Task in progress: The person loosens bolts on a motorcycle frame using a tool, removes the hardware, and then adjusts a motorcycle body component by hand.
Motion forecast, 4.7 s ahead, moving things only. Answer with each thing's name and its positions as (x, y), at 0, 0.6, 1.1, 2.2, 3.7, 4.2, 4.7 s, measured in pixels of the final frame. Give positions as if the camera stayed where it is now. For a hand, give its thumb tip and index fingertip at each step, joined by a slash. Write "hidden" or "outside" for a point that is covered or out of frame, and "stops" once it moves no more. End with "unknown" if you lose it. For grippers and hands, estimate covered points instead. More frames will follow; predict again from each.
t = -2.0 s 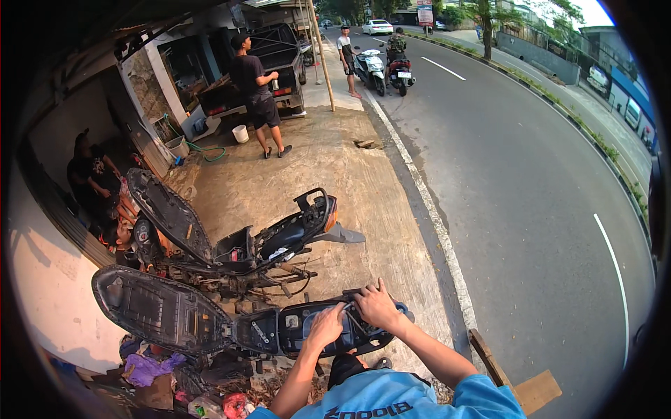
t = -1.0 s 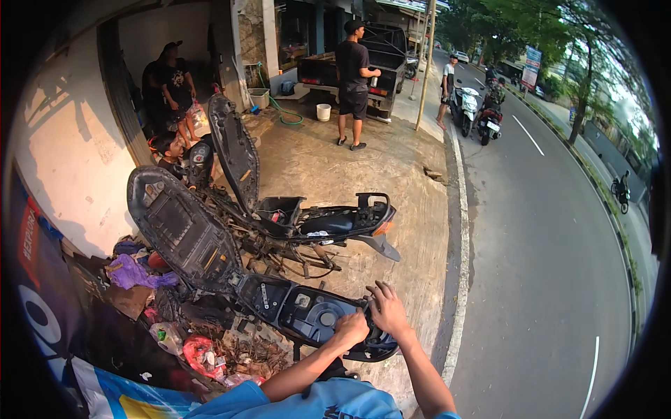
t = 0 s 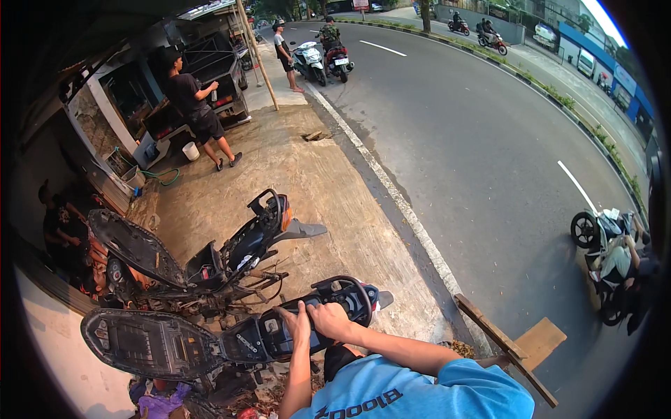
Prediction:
metal T-handle socket wrench: (305, 311) (301, 320) (308, 328) (308, 326) (308, 312) (303, 304) (307, 305)
left hand: (299, 302)/(273, 306) (304, 314)/(284, 316) (305, 320)/(307, 318) (316, 321)/(313, 316) (321, 317)/(318, 322) (305, 307)/(312, 320) (311, 310)/(312, 321)
right hand: (316, 317)/(317, 311) (318, 324)/(321, 319) (329, 338)/(325, 319) (329, 339)/(333, 335) (293, 285)/(297, 297) (293, 281)/(294, 289) (298, 281)/(299, 290)

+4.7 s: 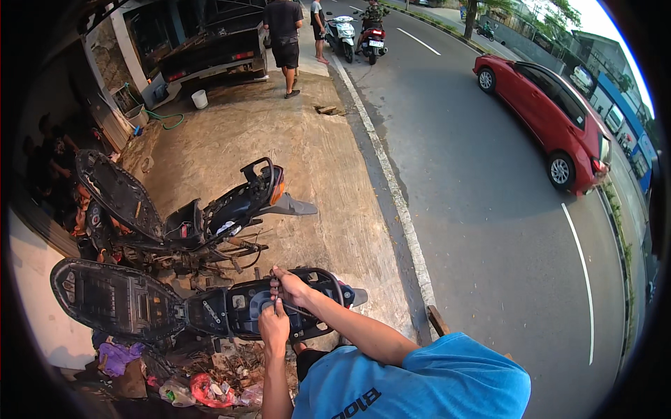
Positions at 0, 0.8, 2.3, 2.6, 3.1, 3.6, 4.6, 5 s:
metal T-handle socket wrench: (279, 293) (290, 289) (307, 317) (306, 332) (301, 334) (310, 319) (306, 292) (321, 291)
left hand: (281, 301)/(281, 311) (298, 306)/(305, 312) (279, 323)/(284, 326) (295, 333)/(301, 339) (294, 330)/(300, 336) (291, 330)/(297, 336) (285, 329)/(291, 332) (274, 296)/(285, 302)
right hand: (274, 266)/(273, 276) (283, 296)/(292, 295) (300, 320)/(304, 327) (299, 333)/(303, 341) (295, 337)/(298, 342) (303, 319)/(304, 327) (302, 295)/(304, 301) (317, 286)/(311, 288)

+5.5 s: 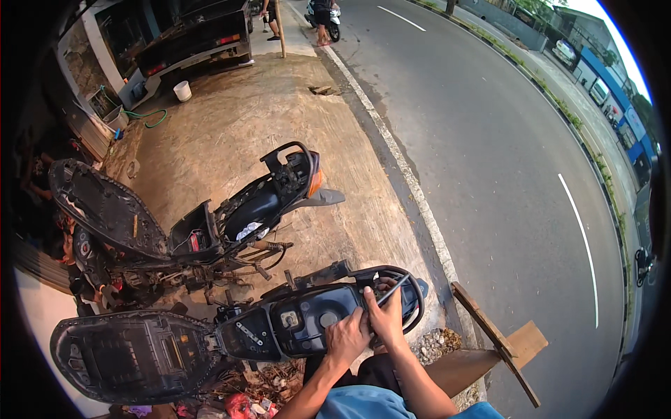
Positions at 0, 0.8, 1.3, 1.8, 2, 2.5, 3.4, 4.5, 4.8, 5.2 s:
metal T-handle socket wrench: (386, 296) (330, 294) (324, 285) (348, 291) (350, 287) (382, 273) (372, 258) (364, 267) (347, 281) (353, 274)
left hand: (365, 317)/(361, 320) (325, 293)/(312, 291) (325, 288)/(322, 288) (350, 292)/(330, 289) (356, 280)/(347, 283) (382, 280)/(374, 267) (369, 274)/(365, 266) (359, 277)/(358, 264) (343, 283)/(321, 280) (352, 281)/(346, 275)
right hand: (369, 292)/(387, 284) (348, 306)/(350, 298) (359, 312)/(349, 297) (376, 291)/(374, 284) (384, 300)/(382, 294) (389, 264)/(381, 255) (388, 262)/(381, 242) (381, 269)/(375, 249) (366, 296)/(368, 288) (391, 305)/(384, 294)

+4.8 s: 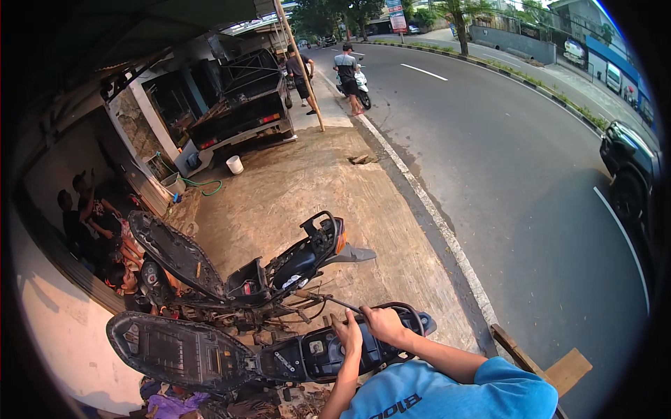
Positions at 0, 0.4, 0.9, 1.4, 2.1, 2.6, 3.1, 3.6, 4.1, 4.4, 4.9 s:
metal T-handle socket wrench: (352, 308) (355, 302) (355, 302) (355, 300) (363, 298) (360, 309) (352, 309) (359, 303) (353, 305) (375, 297) (358, 317)
left hand: (349, 310)/(334, 309) (358, 309)/(355, 306) (359, 309)/(353, 303) (357, 308)/(351, 303) (367, 303)/(361, 308) (359, 300)/(353, 312) (360, 309)/(360, 315) (358, 307)/(354, 301) (361, 309)/(366, 317) (372, 312)/(369, 314) (353, 326)/(351, 326)
right hand: (366, 319)/(369, 314) (378, 323)/(376, 316) (464, 51)/(450, 43) (442, 60)/(417, 58) (520, 21)/(481, 27) (370, 312)/(365, 303) (369, 330)/(364, 316) (370, 302)/(366, 293) (369, 334)/(370, 323) (370, 305)/(368, 297) (369, 324)/(373, 319)

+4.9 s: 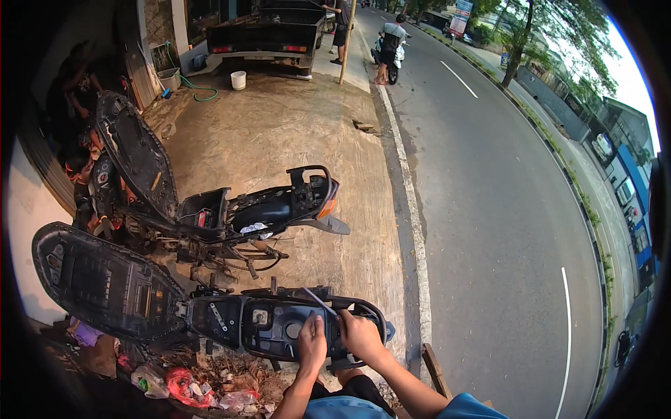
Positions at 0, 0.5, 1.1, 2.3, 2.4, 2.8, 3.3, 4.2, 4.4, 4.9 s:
metal T-handle socket wrench: (327, 308) (339, 297) (326, 293) (331, 300) (331, 301) (325, 295) (333, 304) (322, 342) (321, 344) (322, 348)
left hand: (318, 316)/(314, 313) (330, 306)/(328, 299) (331, 300)/(327, 298) (323, 287)/(318, 293) (323, 286)/(318, 292) (318, 282)/(314, 284) (338, 308)/(333, 304) (331, 348)/(319, 344) (330, 350)/(318, 347) (328, 353)/(317, 352)
right hand: (339, 321)/(343, 316) (355, 308)/(352, 289) (336, 332)/(337, 325) (338, 292)/(347, 296) (338, 293)/(347, 299) (334, 292)/(341, 298) (341, 295)/(353, 300) (330, 325)/(339, 321) (328, 331)/(337, 326) (327, 335)/(338, 330)

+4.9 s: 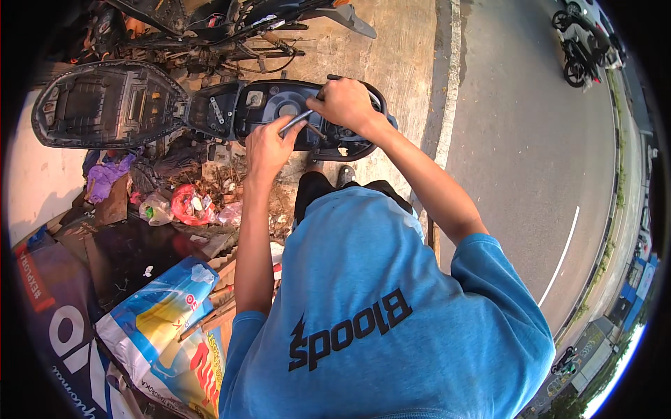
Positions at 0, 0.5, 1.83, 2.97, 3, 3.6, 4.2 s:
metal T-handle socket wrench: (301, 117) (301, 118) (296, 102) (302, 115) (300, 115) (297, 100) (306, 96)
black U-shaped motorcycle grab rail: (383, 106) (383, 106) (383, 106) (383, 106) (383, 106) (342, 86) (371, 107)
left hand: (305, 122)/(295, 122) (305, 123)/(296, 120) (289, 114)/(291, 97) (303, 116)/(290, 92) (301, 119)/(280, 99) (298, 117)/(297, 115) (322, 108)/(315, 111)
right hand: (310, 103)/(327, 103) (310, 104)/(325, 103) (316, 92)/(310, 77) (323, 110)/(333, 110) (321, 114)/(330, 114) (314, 106)/(311, 93) (315, 127)/(325, 123)

